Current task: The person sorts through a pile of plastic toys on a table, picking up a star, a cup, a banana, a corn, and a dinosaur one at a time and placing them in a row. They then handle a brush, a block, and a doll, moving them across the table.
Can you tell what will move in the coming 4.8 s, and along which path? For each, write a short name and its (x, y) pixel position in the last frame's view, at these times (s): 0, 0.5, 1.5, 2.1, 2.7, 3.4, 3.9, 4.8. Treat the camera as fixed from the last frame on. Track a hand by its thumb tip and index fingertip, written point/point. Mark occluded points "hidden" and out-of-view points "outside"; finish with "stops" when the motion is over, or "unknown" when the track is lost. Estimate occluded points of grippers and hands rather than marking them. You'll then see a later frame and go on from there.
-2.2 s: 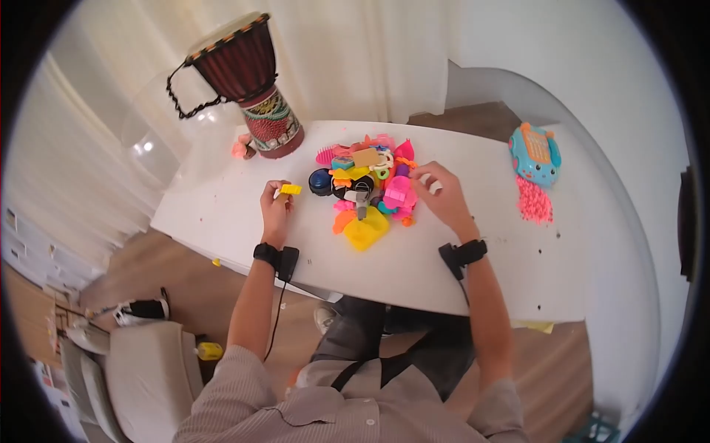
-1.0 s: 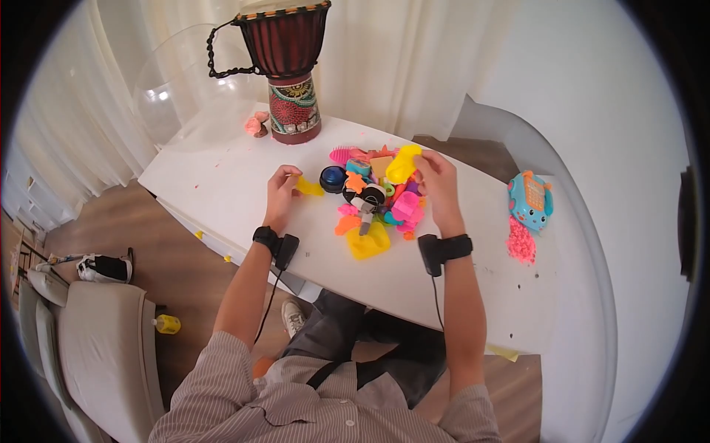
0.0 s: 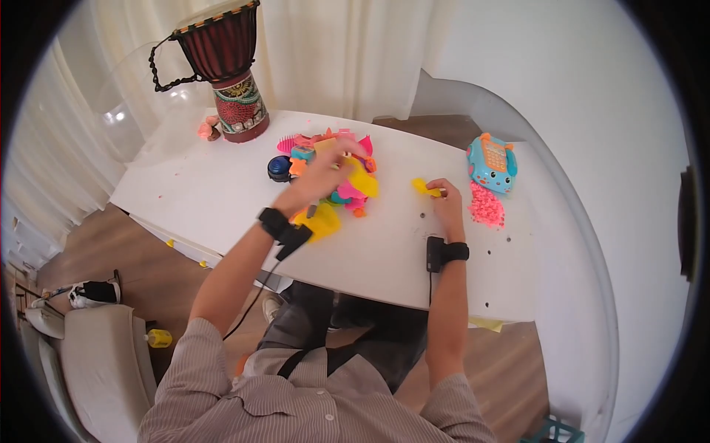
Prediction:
yellow plastic toy piece: (362, 181) (418, 197) (413, 186) (421, 177) (440, 163) (444, 155) (444, 151) (447, 149)
yellow plastic toy piece: (425, 187) (437, 196) (426, 187) (434, 182) (452, 167) (454, 160) (456, 158) (457, 155)
left hand: (348, 170)/(359, 159) (403, 196)/(418, 184) (414, 198)/(411, 173) (421, 195)/(424, 183) (441, 173)/(437, 155) (445, 167)/(441, 151) stops
right hand: (437, 198)/(429, 187) (444, 206)/(432, 190) (437, 193)/(430, 186) (441, 191)/(439, 183) (451, 177)/(454, 165) (454, 168)/(456, 161) (456, 167)/(459, 161) (451, 166)/(460, 156)

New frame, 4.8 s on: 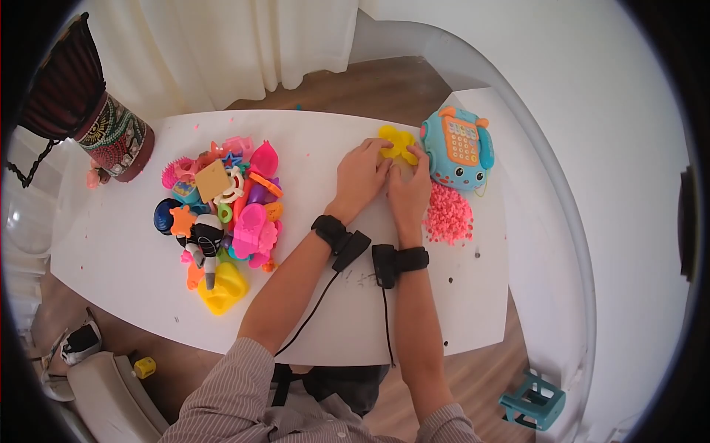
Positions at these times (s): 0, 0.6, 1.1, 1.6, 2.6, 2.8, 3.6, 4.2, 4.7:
left hand: (388, 161)/(387, 146) (389, 161)/(388, 146) (382, 160)/(388, 149) (381, 160)/(387, 144) (384, 164)/(391, 149) (383, 164)/(390, 149) (384, 164)/(389, 141) (374, 148)/(378, 126) (273, 156)/(269, 130)
right hand: (397, 166)/(410, 148) (400, 166)/(412, 148) (395, 166)/(410, 147) (394, 169)/(405, 150) (398, 170)/(408, 152) (400, 170)/(409, 153) (400, 170)/(410, 153) (391, 166)/(395, 149) (388, 168)/(390, 152)

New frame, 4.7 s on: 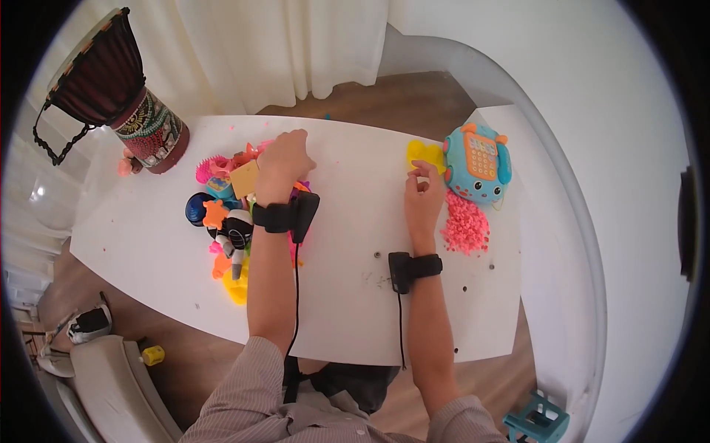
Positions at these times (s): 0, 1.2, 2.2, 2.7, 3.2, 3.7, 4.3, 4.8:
hot pink toy cup: hidden (368, 174) (379, 171) (380, 172) (378, 167) (393, 153) stops
left hand: (305, 161)/(302, 137) (351, 163)/(347, 160) (368, 186)/(367, 161) (368, 164)/(366, 162) (369, 160)/(364, 148) (384, 158)/(378, 144) (376, 162)/(372, 134) (291, 151)/(291, 139)
right hand: (412, 178)/(414, 164) (379, 192)/(386, 154) (391, 170)/(389, 166) (397, 173)/(394, 160) (398, 176)/(403, 157) (404, 177)/(407, 160) stops

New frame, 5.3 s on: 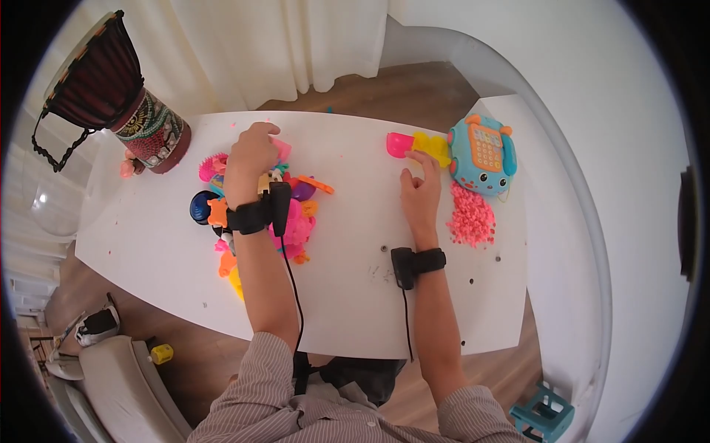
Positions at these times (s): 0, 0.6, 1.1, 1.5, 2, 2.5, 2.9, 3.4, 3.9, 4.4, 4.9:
light pink toy basket: (281, 150) (284, 146) (288, 149) (304, 144) (357, 149) (366, 152) (376, 140) stops
left hand: (264, 145)/(273, 133) (268, 135)/(272, 123) (278, 133)/(277, 124) (300, 136)/(299, 128) (352, 148)/(361, 140) (355, 152)/(366, 152) (361, 147)/(377, 146) (360, 145)/(379, 141) (318, 156)/(323, 134) (312, 162)/(327, 151) (332, 167)/(346, 153)

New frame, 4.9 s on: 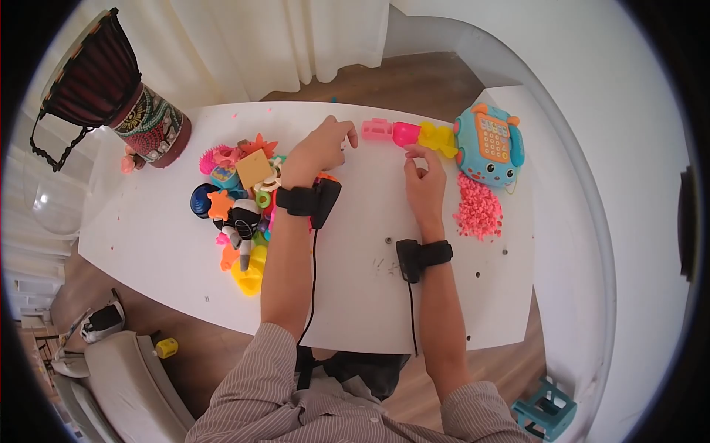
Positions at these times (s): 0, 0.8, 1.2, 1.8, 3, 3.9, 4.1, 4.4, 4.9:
blue plastic star: hidden (350, 155) (370, 160) (378, 157) (373, 162) (380, 158) (378, 157) stops
left hand: (335, 157)/(349, 143) (345, 167)/(343, 134) (362, 167)/(363, 147) (367, 171)/(366, 155) (361, 173)/(364, 163) (370, 161)/(364, 162) (368, 160)/(360, 162) (370, 159)/(362, 161) (362, 160)/(362, 148)
right hand: (410, 162)/(407, 148) (409, 162)/(407, 151) (384, 176)/(382, 158) (385, 170)/(386, 165) (382, 168)/(383, 157) (394, 157)/(388, 162) (389, 163)/(388, 152) (388, 166)/(388, 157) (387, 169)/(388, 163)

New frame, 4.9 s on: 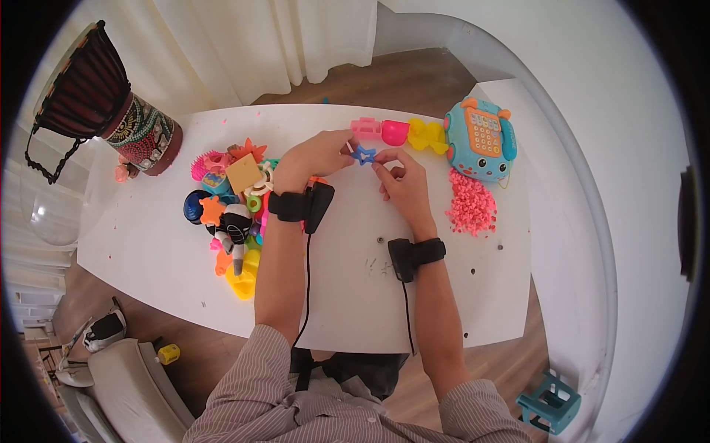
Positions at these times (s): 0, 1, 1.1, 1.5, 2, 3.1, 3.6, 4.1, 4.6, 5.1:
blue plastic star: (364, 155) (363, 160) (364, 159) (367, 159) (363, 160) (324, 134) (331, 134) (331, 133) (332, 130) (334, 127)
left hand: (350, 160)/(351, 148) (356, 149)/(355, 148) (354, 150)/(354, 149) (351, 152)/(353, 151) (347, 156)/(352, 153) (317, 137)/(311, 131) (321, 138)/(319, 131) (322, 140)/(322, 130) stops

